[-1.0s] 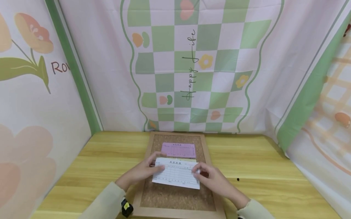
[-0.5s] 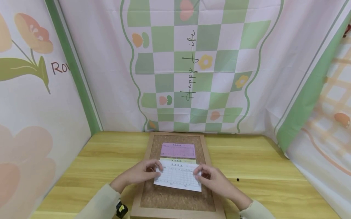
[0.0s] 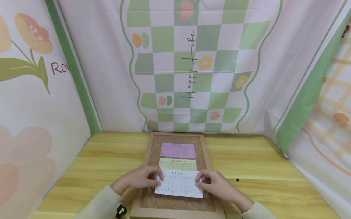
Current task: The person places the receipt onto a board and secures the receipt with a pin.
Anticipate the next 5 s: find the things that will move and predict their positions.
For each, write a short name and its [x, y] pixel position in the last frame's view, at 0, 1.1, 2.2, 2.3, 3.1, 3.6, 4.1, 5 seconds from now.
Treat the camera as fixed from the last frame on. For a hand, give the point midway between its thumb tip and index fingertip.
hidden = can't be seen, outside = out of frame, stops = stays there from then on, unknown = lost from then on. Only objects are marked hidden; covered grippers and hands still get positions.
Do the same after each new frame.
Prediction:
white paper receipt: [179, 184] [178, 190] stops
left hand: [169, 182] [169, 189] [166, 189] stops
right hand: [203, 183] [202, 190] [202, 190] [201, 190] [203, 188] [218, 177] [235, 171] [243, 179]

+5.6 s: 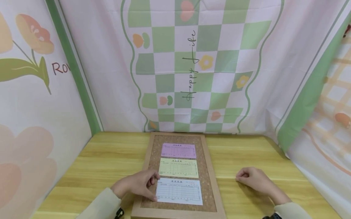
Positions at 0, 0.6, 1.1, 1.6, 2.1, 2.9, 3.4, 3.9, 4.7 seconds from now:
small black push pin: hidden hidden hidden [191, 177] [179, 178] [176, 179] stops
right hand: [243, 178] [231, 175] [216, 174] [199, 176] [187, 177] [183, 178] stops

